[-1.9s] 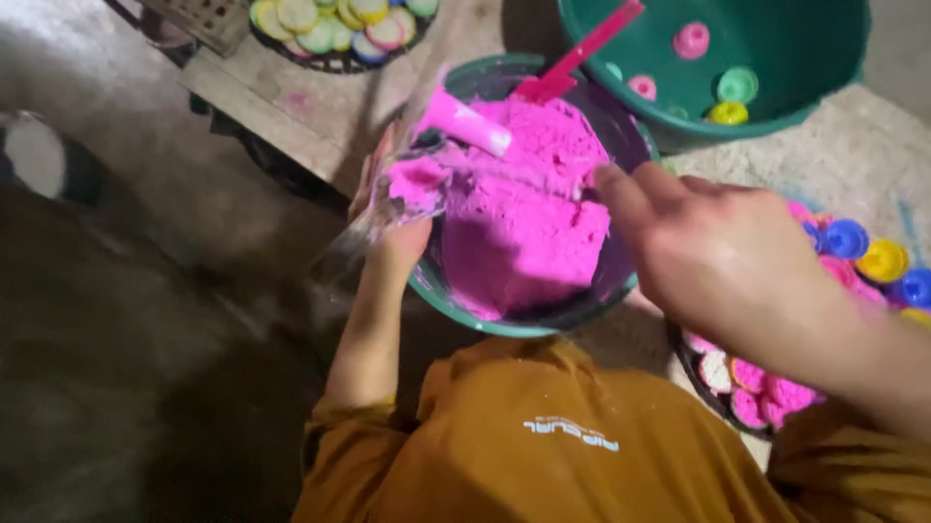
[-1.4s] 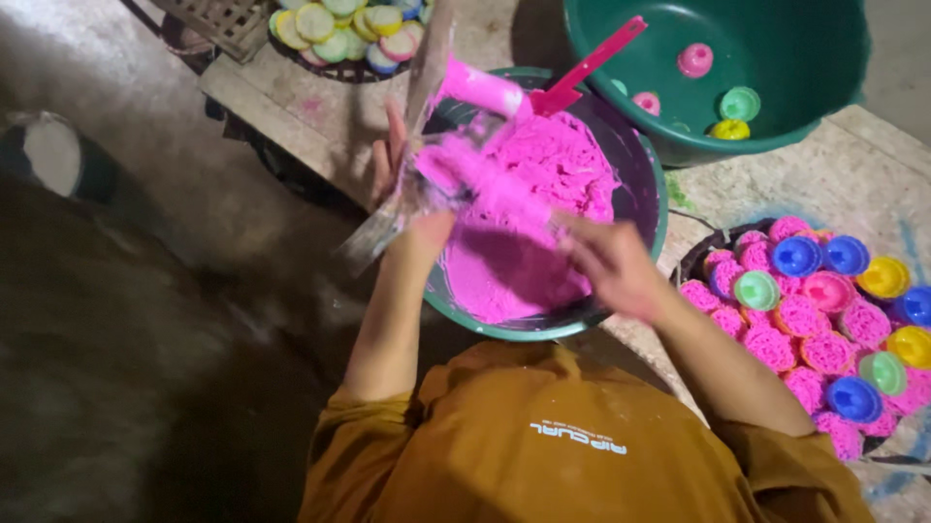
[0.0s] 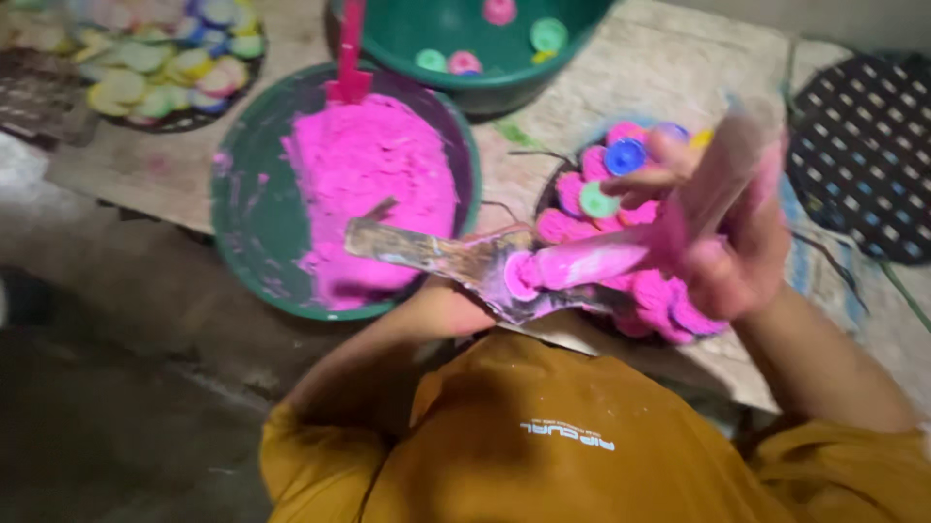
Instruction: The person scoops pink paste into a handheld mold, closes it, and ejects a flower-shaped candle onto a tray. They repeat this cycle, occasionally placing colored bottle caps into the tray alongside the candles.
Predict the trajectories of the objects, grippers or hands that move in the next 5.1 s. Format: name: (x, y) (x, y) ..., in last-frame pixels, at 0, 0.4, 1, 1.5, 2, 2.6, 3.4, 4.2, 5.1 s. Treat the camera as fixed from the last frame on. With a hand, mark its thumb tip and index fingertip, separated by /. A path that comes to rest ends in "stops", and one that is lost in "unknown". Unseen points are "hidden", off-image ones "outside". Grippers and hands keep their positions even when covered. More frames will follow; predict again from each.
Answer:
wooden hand press with brass barrel: (575, 269) (658, 320) (874, 299) outside outside outside outside outside (701, 248)
round woven tray of colorful molds: (640, 225) (640, 225) (640, 225) (640, 225) (640, 225) (697, 245) (740, 237) (681, 240) (681, 240)
left hand: (557, 296)/(549, 260) (679, 330)/(687, 299) (581, 275)/(563, 229) (523, 227)/(501, 209) (569, 143)/(571, 133) (671, 57)/(666, 67) (864, 164)/(857, 156) (568, 289)/(558, 274) (648, 124)/(690, 99)
right hand: (690, 251)/(743, 137) (727, 351)/(731, 310) (854, 374)/(840, 322) (877, 369)/outside (848, 285)/(888, 245) (834, 316)/(811, 311) (664, 286)/(646, 272) (860, 402)/outside (809, 247)/(743, 273)

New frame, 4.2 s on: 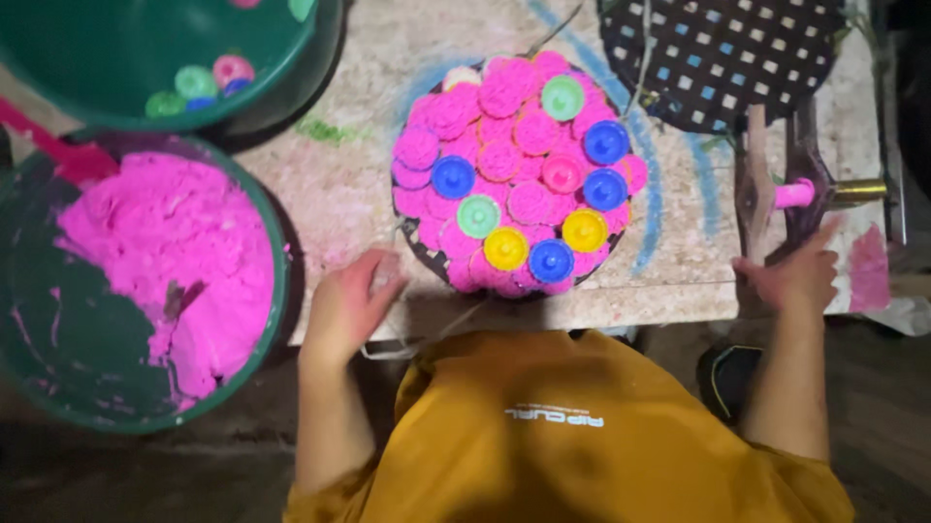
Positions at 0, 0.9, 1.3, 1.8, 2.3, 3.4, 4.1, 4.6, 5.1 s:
wooden hand press with brass barrel: (793, 195) (554, 162) (512, 147) (499, 145) (495, 140) (549, 82) (531, 173) (511, 175) (515, 164)
left hand: (402, 281)/(391, 265) (358, 94)/(396, 42) (335, 71)/(353, 41) (322, 62)/(344, 42) (325, 45)/(351, 25) (441, 164)/(449, 126) (350, 118)/(395, 132) (344, 116)/(384, 134) (351, 101)/(386, 123)
right hand: (737, 260)/(846, 219) (615, 151)/(580, 188) (544, 122)/(535, 160) (525, 139)/(533, 190) (518, 131)/(518, 177) (584, 130)/(568, 152) (560, 189)/(579, 230) (535, 197)/(553, 214) (538, 186)/(557, 202)

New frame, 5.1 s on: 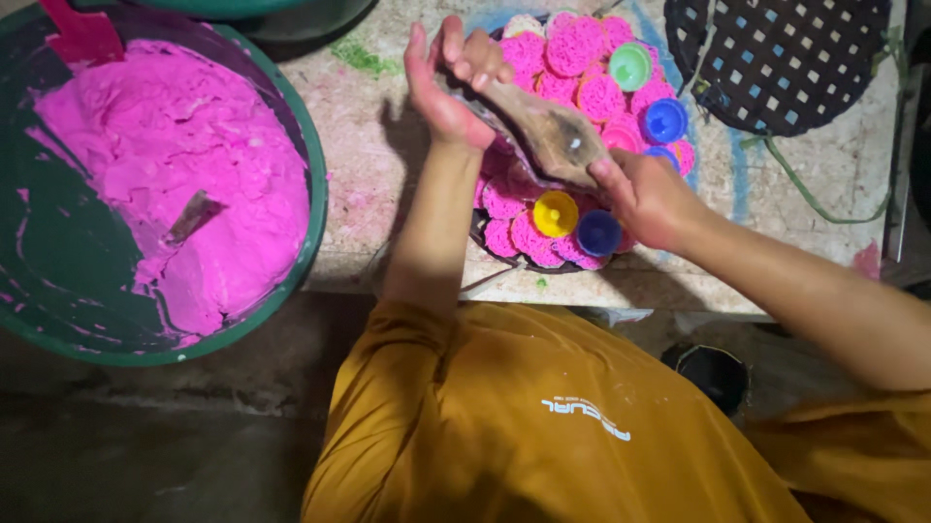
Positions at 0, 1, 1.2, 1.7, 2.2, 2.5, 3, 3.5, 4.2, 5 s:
wooden hand press with brass barrel: (550, 139) (571, 119) (596, 88) (628, 102) (636, 115) (548, 187) (382, 514) outside outside outside
paste-covered metal knife: (191, 218) (191, 218) (191, 218) (191, 218) (191, 218) (191, 218) (191, 218) (191, 218) (182, 243) (171, 275)
left hand: (418, 27)/(451, 62) (483, 99)/(516, 111) (498, 167)/(490, 109) (494, 183)/(506, 143) (495, 182)/(513, 157) (525, 240)/(523, 193) (335, 479)/(375, 417) outside outside outside
right hand: (602, 161)/(609, 184) (625, 150)/(633, 172) (643, 133)/(637, 161) (699, 167)/(641, 167) (704, 176)/(642, 175) (631, 255)/(620, 200) outside/(424, 434) (85, 418)/(65, 377) (139, 230)/(138, 218) (156, 312)/(144, 296)

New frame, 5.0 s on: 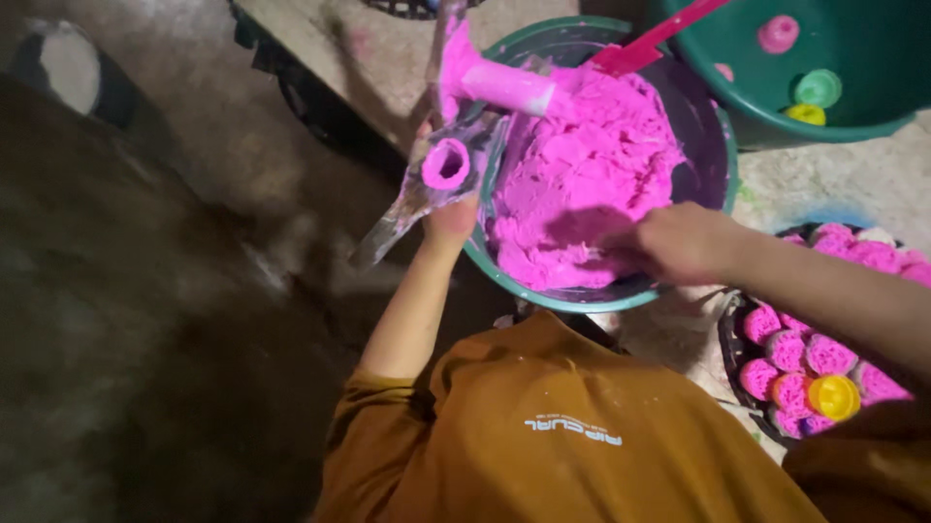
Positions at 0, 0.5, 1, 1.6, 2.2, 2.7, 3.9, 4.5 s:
wooden hand press with brass barrel: (451, 138) (537, 166) (540, 196) (528, 195) (474, 117) (443, 75) outside outside
paste-covered metal knife: (618, 244) (679, 181) (572, 236) (552, 226) (535, 217) (539, 209) (560, 254) (560, 254)
left hand: (487, 175)/(453, 132) (558, 188)/(527, 130) (538, 206)/(544, 176) (543, 210)/(542, 159) (480, 118)/(435, 75) (457, 109)/(423, 67) outside outside
right hand: (617, 265)/(594, 244) (743, 204)/(713, 173) (628, 249)/(607, 215) (577, 241)/(590, 216) (575, 249)/(557, 207) (582, 253)/(561, 215) outside outside

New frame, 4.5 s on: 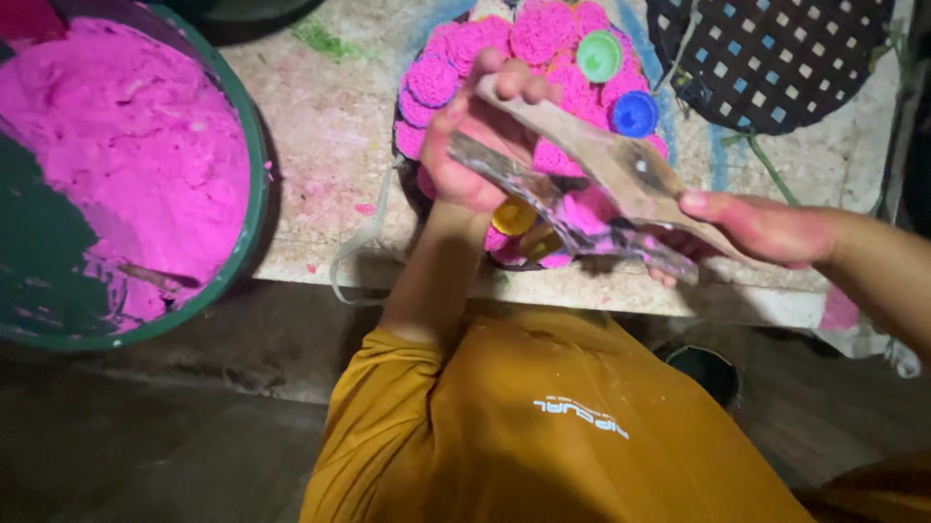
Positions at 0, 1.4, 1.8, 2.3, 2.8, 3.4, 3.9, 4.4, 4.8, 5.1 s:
wooden hand press with brass barrel: (604, 196) (553, 168) (566, 160) (583, 172) (596, 223) (608, 200) (612, 196) (614, 191) (621, 185) (614, 201)
left hand: (446, 115)/(490, 68) (423, 76)/(447, 70) (429, 59)/(460, 57) (495, 164)/(512, 148) (473, 119)/(554, 98) (493, 108)/(518, 128) (504, 99)/(524, 120) (508, 92)/(525, 113) (517, 76)/(540, 101) (521, 126)/(570, 156)
right hand: (683, 198)/(646, 244) (610, 191)/(616, 238) (621, 187)/(629, 236) (652, 210)/(621, 233) (676, 242)/(643, 291) (657, 228)/(670, 274) (660, 221)/(670, 259) (661, 213)/(669, 248) (671, 210)/(673, 238) (671, 235)/(670, 260)

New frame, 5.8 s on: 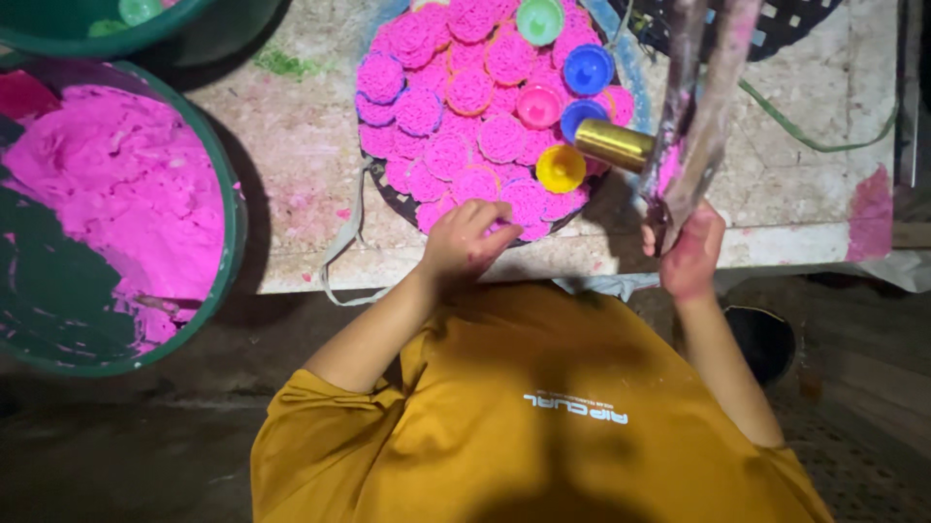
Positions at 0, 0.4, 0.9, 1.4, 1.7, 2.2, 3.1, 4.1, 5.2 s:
wooden hand press with brass barrel: (672, 157) (719, 177) (482, 264) (265, 425) (134, 453) outside outside (7, 248) outside
left hand: (507, 236)/(517, 228) (500, 227)/(504, 216) (464, 270)/(462, 241) (253, 420)/(279, 366) (126, 430)/(149, 402) outside outside (35, 251)/(0, 227) outside
right hand: (712, 213)/(653, 204) (748, 240)/(688, 224) (563, 304)/(562, 250) (262, 430)/(284, 365) (126, 439)/(180, 383) outside (75, 254)/(85, 244) (9, 226)/(18, 212) outside

